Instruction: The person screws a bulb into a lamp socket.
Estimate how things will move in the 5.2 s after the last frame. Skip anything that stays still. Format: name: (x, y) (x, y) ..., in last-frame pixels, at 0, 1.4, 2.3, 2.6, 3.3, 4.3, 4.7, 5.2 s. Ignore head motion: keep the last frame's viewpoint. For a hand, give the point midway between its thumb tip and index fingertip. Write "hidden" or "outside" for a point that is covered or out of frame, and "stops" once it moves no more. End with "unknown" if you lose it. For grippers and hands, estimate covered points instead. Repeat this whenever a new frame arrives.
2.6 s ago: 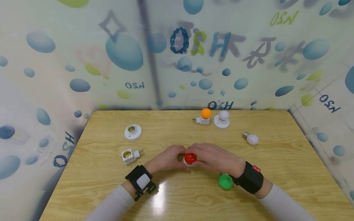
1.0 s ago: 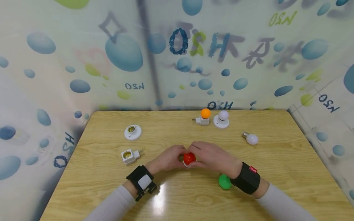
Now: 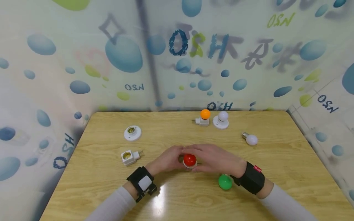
red light bulb: (190, 160) (192, 159) (192, 160) (195, 155) (200, 147) (198, 141) (202, 138) (204, 140)
white plug-in lamp socket with switch: (188, 165) (188, 164) (189, 165) (190, 160) (191, 152) (189, 146) (193, 145) (195, 146)
left hand: (188, 163) (187, 168) (188, 167) (189, 162) (191, 153) (191, 145) (193, 146) (197, 147)
right hand: (185, 162) (188, 164) (186, 163) (191, 158) (196, 149) (193, 144) (196, 137) (199, 141)

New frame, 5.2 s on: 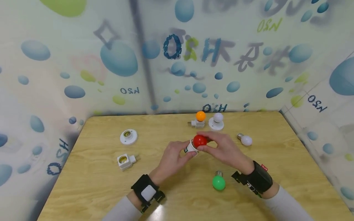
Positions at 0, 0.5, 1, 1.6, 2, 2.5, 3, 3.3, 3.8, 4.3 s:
red light bulb: (200, 141) (199, 139) (195, 144) (196, 139) (209, 133) (229, 120) (238, 114) (237, 115) (234, 117) (234, 117)
white plug-in lamp socket with switch: (190, 147) (190, 145) (187, 147) (189, 144) (203, 140) (224, 126) (232, 121) (232, 121) stops
left hand: (193, 149) (192, 146) (191, 148) (189, 145) (173, 142) (158, 140) (157, 141) stops
right hand: (194, 142) (193, 140) (190, 145) (190, 140) (202, 133) (223, 120) (232, 113) (231, 114) stops

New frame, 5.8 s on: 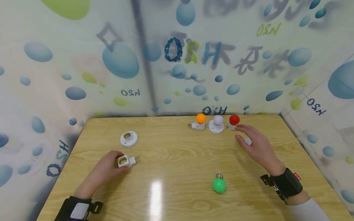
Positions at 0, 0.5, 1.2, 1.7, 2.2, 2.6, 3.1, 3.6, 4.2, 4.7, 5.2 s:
white square plug-in lamp socket: (126, 161) (141, 157) (179, 156) (181, 159) stops
green light bulb: (219, 184) (219, 184) (219, 184) (219, 184) (219, 184) (219, 184) (218, 185) (218, 185) (212, 172) (206, 161) (201, 152)
left hand: (123, 162) (138, 159) (175, 159) (178, 160) (174, 157) (166, 153) (163, 153) (163, 153) (168, 155) (175, 157) (176, 158)
right hand: (233, 133) (232, 135) (226, 139) (223, 142) (217, 155) (212, 176) (212, 188) (211, 189) (206, 174) (201, 163) (196, 154)

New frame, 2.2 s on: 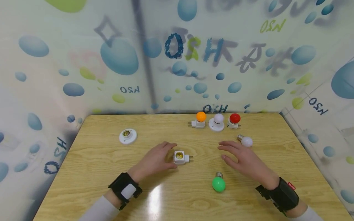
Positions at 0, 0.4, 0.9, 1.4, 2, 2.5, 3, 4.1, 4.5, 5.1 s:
white square plug-in lamp socket: (181, 158) (181, 158) (181, 158) (181, 158) (181, 158) (181, 158) (181, 158) (187, 160) stops
green light bulb: (218, 183) (218, 183) (218, 185) (218, 185) (212, 171) (206, 160) (201, 151) (189, 151) (187, 154) (186, 155)
left hand: (174, 156) (165, 152) (163, 151) (162, 152) (168, 154) (175, 156) (175, 157) (182, 160) stops
right hand: (217, 154) (212, 175) (212, 187) (211, 188) (206, 173) (201, 163) (197, 153) (185, 151) (182, 155) (183, 154)

